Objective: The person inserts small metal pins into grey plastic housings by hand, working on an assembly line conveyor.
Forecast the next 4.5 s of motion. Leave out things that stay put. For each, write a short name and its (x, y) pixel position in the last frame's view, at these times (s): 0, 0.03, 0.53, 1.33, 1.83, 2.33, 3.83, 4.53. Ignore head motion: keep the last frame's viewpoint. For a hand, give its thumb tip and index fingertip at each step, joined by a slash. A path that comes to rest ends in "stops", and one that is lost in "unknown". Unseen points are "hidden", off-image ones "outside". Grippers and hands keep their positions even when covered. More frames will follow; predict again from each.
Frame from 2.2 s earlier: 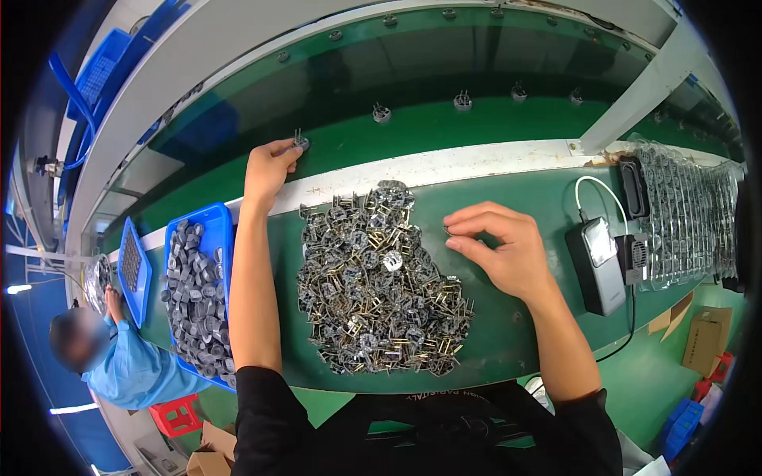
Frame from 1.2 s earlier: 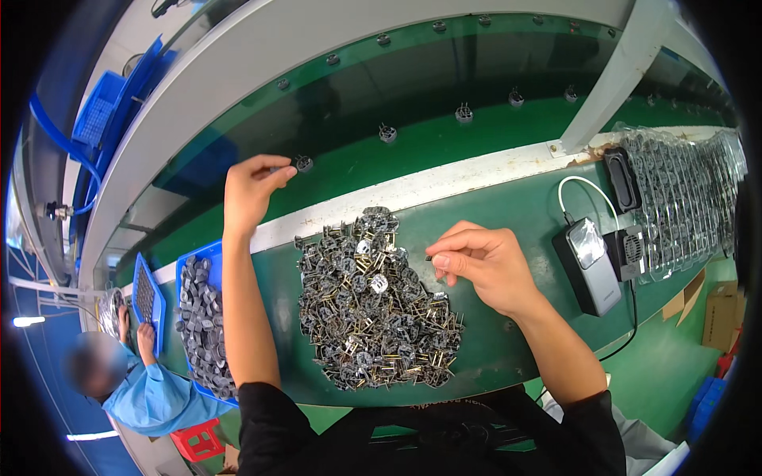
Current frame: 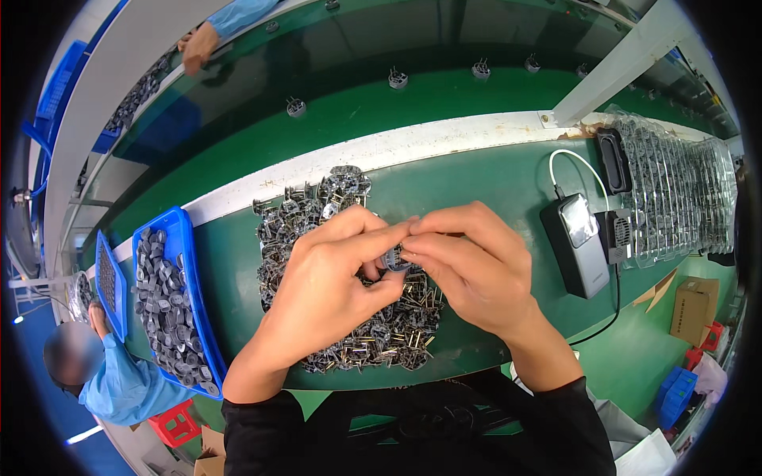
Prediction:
grey plastic housing: (394, 259) (394, 261) (338, 181) (346, 84) stops
grey plastic housing: hidden hidden hidden hidden hidden (292, 266) (250, 123) (284, 103)
grey plastic housing: hidden hidden hidden hidden hidden (261, 289) hidden (367, 244)
metal pin insert: hidden hidden hidden (425, 275) (412, 264) (393, 263) hidden hidden
metal pin insert: hidden hidden hidden hidden hidden hidden (419, 266) (391, 251)
left hand: (384, 272)/(408, 222) (386, 275)/(410, 225) (322, 190)/(330, 159) (180, 254)/(169, 254) (184, 259)/(175, 249) (310, 278)/(299, 234) (247, 120)/(239, 117) (383, 258)/(376, 210)
right hand: (416, 250)/(420, 238) (417, 253)/(419, 241) (423, 255)/(415, 243) (431, 273)/(429, 263) (422, 265)/(420, 257) (401, 271)/(397, 259) (426, 267)/(431, 263) (401, 258)/(414, 249)

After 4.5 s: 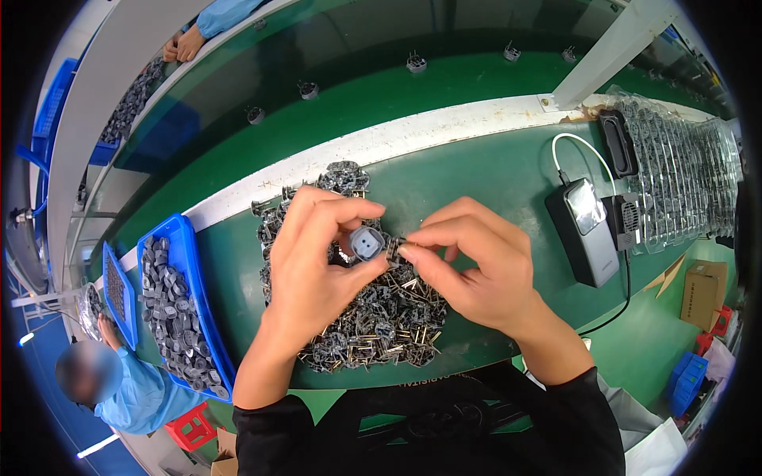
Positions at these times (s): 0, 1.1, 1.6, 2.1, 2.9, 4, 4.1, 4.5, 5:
grey plastic housing: (366, 244) (268, 118) (284, 101) stops
grey plastic housing: hidden hidden hidden hidden (164, 246) (379, 275) (377, 277) (350, 192) (257, 122)
grey plastic housing: hidden hidden hidden hidden (149, 263) hidden hidden (312, 201) hidden
metal pin insert: (394, 248) (269, 120) hidden hidden hidden hidden hidden hidden hidden
metal pin insert: hidden hidden (431, 238) (428, 238) (423, 233) (406, 260) (400, 262) hidden hidden
left hand: (387, 254)/(377, 206) (262, 126)/(263, 111) (185, 197)/(168, 191) (180, 257)/(165, 260) (148, 260)/(145, 256) (382, 290)/(384, 290) (376, 284)/(385, 282) (336, 198)/(338, 172) (247, 123)/(242, 122)
right hand: (405, 255)/(418, 245) (418, 254)/(413, 240) (440, 239)/(422, 224) (436, 236)/(432, 230) (431, 238)/(428, 229) (409, 260)/(405, 247) (409, 260)/(406, 248) (429, 241)/(407, 222) (440, 272)/(421, 261)

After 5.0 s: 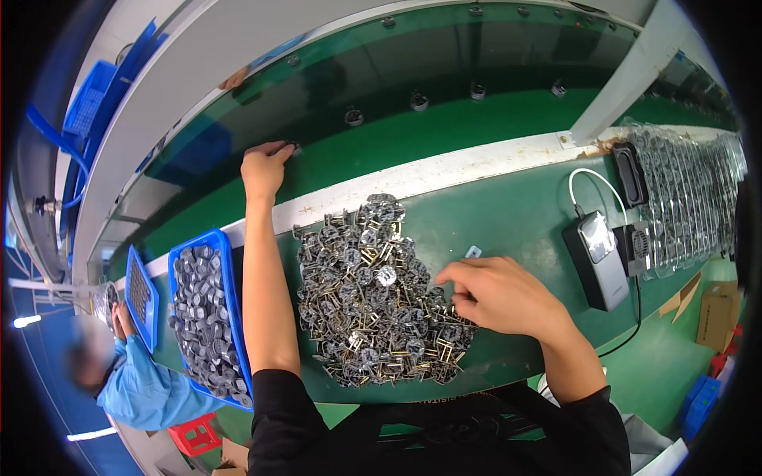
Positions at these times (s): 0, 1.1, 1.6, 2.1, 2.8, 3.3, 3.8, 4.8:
grey plastic housing: (293, 148) (316, 150) stops
grey plastic housing: hidden (391, 298) (382, 222) (274, 155) (299, 140) stops
grey plastic housing: hidden hidden hidden hidden hidden (181, 271) (403, 255) (288, 157)
grey plastic housing: hidden hidden hidden hidden hidden (162, 275) (354, 256) (264, 164)
metal pin insert: (436, 287) (389, 300) hidden hidden hidden hidden hidden hidden
metal pin insert: hidden hidden hidden (463, 309) hidden hidden (418, 259) hidden
left hand: (284, 149)/(279, 147) (409, 297)/(376, 287) (366, 230)/(365, 205) (271, 147)/(264, 153) (197, 250)/(189, 249) (163, 280)/(164, 256) (351, 262)/(349, 226) (289, 159)/(282, 153)
right hand: (462, 296)/(445, 285) (397, 300)/(402, 291) (444, 272)/(420, 256) (474, 314)/(468, 305) (506, 273)/(511, 271) (496, 288)/(490, 278) (425, 261)/(431, 251) (427, 279)/(421, 263)

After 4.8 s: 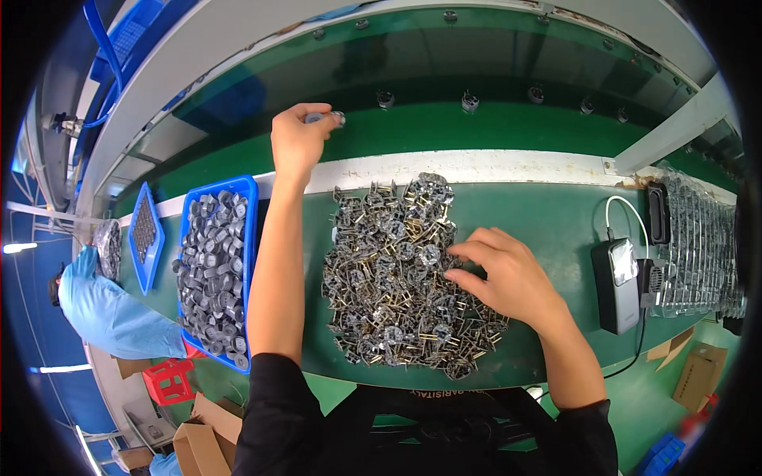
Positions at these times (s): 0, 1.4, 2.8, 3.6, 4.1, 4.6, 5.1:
grey plastic housing: (337, 119) (427, 96) stops
grey plastic housing: (314, 119) (465, 222) (481, 233) (356, 107) stops
metal pin insert: (452, 262) (476, 232) (463, 237) hidden hidden hidden hidden
metal pin insert: hidden hidden hidden hidden (472, 256) (490, 249) (470, 262)
left hand: (339, 120)/(332, 113) (463, 252)/(469, 210) (464, 255)/(470, 219) (216, 211)/(207, 201) (211, 257)/(201, 243) (206, 251)/(196, 230) (424, 270)/(425, 220)
right hand: (460, 268)/(458, 251) (484, 234)/(477, 224) (480, 248)/(480, 230) (473, 274)/(463, 261) (483, 264)/(473, 250) (497, 256)/(489, 242) (474, 265)/(475, 252)

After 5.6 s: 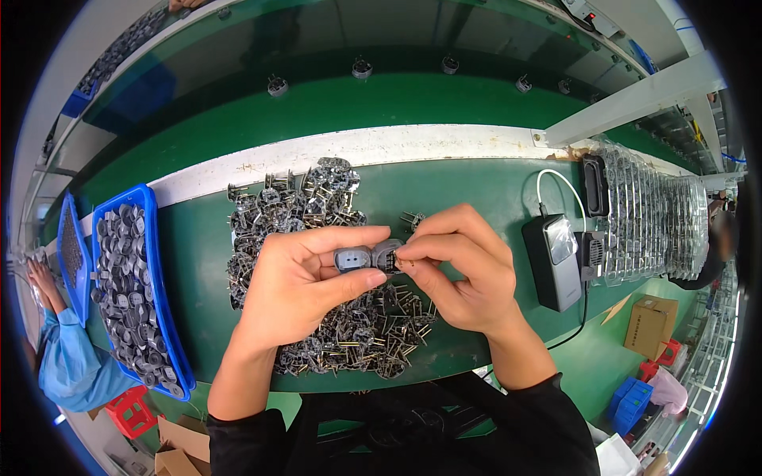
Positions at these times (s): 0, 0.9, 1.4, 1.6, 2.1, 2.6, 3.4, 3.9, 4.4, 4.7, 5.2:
grey plastic housing: (387, 255) (225, 106) (261, 96) stops
grey plastic housing: (351, 258) (314, 226) (290, 204) (343, 243) (355, 247) (214, 121) (330, 88) stops
grey plastic housing: hidden hidden hidden hidden hidden hidden hidden (338, 274) (377, 290) (279, 168) (196, 129)
metal pin insert: (413, 221) (396, 243) (383, 258) (374, 257) (374, 252) hidden hidden hidden hidden hidden hidden
metal pin insert: hidden hidden hidden hidden hidden hidden (383, 260) (370, 259) (368, 264) hidden hidden
left hand: (379, 277)/(382, 230) (224, 109)/(221, 105) (295, 228)/(296, 176) (351, 274)/(350, 216) (368, 272)/(371, 230) (210, 117)/(209, 113) (140, 219)/(130, 217) (327, 269)/(340, 214) (367, 285)/(379, 235) (269, 172)/(275, 147) (197, 136)/(192, 133)
right hand: (403, 260)/(402, 250) (412, 227)/(408, 208) (390, 259)/(389, 241) (388, 261)/(393, 244) (387, 248)/(396, 237) (375, 272)/(365, 257) (389, 255)/(384, 245) (378, 261)/(386, 252) (381, 263)/(386, 256) (386, 268)/(387, 249) (395, 262)/(402, 257)

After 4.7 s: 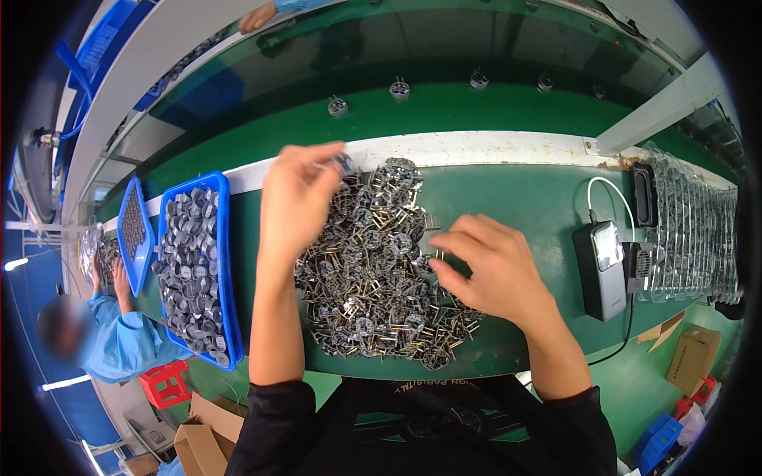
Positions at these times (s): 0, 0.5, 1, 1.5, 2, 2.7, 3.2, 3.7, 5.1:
grey plastic housing: (345, 164) (272, 127) stops
grey plastic housing: hidden hidden hidden hidden (327, 209) (410, 228) (457, 240) (468, 218) (427, 247)
grey plastic housing: hidden hidden hidden hidden (332, 235) (430, 240) (481, 243) (480, 236) (517, 217)
metal pin insert: hidden hidden hidden hidden (453, 251) (475, 225) (491, 202) (492, 201) (438, 245)
left hand: (336, 171)/(341, 149) (267, 136)/(261, 134) (212, 205)/(203, 203) (208, 198)/(203, 202) (323, 220)/(316, 221) (449, 241)/(457, 214) (455, 259)/(458, 225) (467, 232)/(465, 201) (429, 266)/(439, 224)
right hand: (439, 264)/(441, 245) (449, 261)/(455, 256) (453, 251)/(457, 247) (459, 245)/(460, 241) (460, 252)/(450, 235) (485, 219)/(489, 207) (502, 196)/(505, 191) (495, 204)/(493, 196) (457, 253)/(458, 238)

